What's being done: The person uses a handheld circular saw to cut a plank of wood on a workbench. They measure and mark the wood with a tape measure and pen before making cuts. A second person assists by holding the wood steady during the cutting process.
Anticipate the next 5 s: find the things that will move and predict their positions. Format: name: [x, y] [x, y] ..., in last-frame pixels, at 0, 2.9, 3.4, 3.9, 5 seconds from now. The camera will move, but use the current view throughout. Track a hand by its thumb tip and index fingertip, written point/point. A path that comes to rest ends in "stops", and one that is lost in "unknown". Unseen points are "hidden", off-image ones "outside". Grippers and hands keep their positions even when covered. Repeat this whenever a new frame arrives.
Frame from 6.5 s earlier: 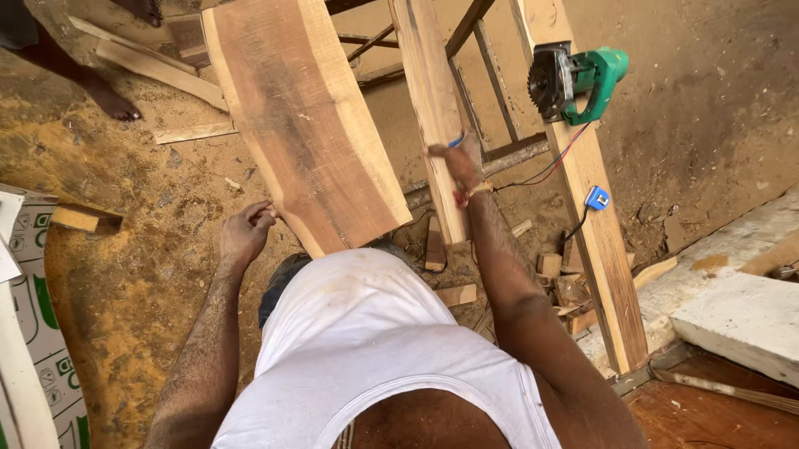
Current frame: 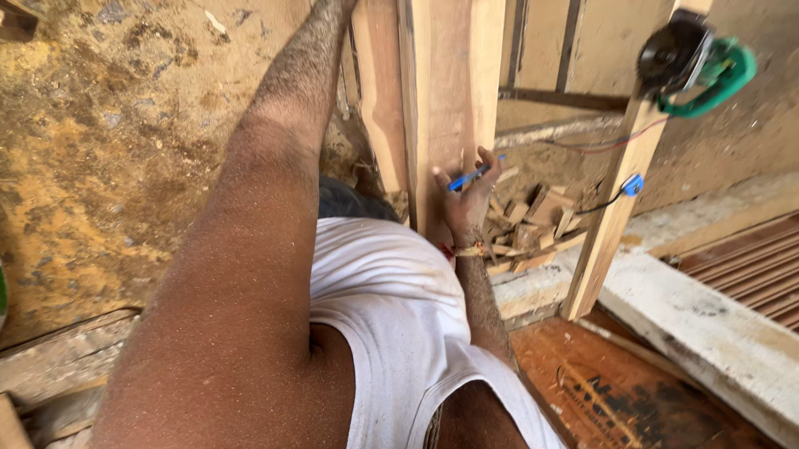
narrow reddish-brown plank: [447, 87] [430, 133] [465, 129] [602, 106] [602, 106]
blue pen: [472, 176] [478, 231] [484, 253] [630, 240] hidden
right hand: [438, 168]/[488, 148] [461, 227]/[470, 216] [474, 244]/[483, 232] [621, 222]/[641, 228] [697, 171]/[714, 166]

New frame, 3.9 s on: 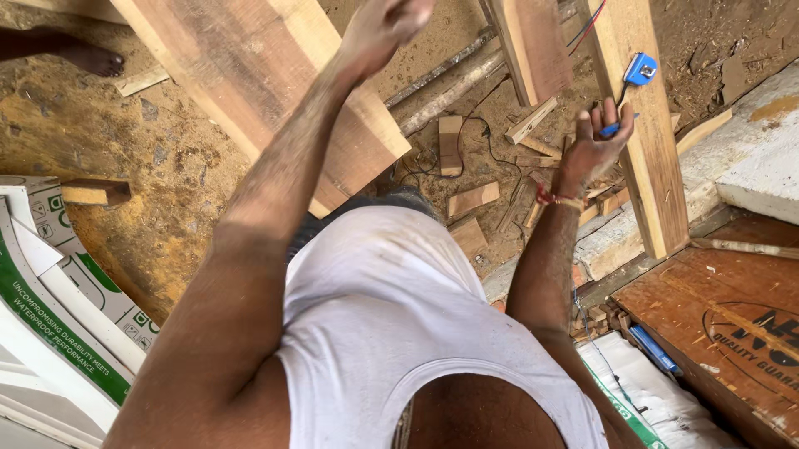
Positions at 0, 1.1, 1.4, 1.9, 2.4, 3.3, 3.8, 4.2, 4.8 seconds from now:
green circular saw: outside outside outside outside [415, 165] [255, 191] [242, 191] [246, 190] [236, 185]
wide two-tone wood slab: [256, 75] [256, 75] [256, 75] [256, 75] [259, 119] [312, 43] [325, 29] [327, 11] outside
left hand: [407, 43]/[407, 7] [244, 232]/[234, 232] [232, 238]/[226, 240] [222, 228]/[219, 229] [199, 120]/[181, 117] [258, 68]/[253, 64] [267, 52]/[267, 51] [267, 45]/[270, 48] [257, 45]/[240, 38]
right hand: [587, 112]/[623, 104] outside outside outside [468, 137]/[465, 124] [324, 157]/[323, 153] [319, 153]/[317, 151] [327, 158]/[327, 156] [319, 152]/[320, 151]

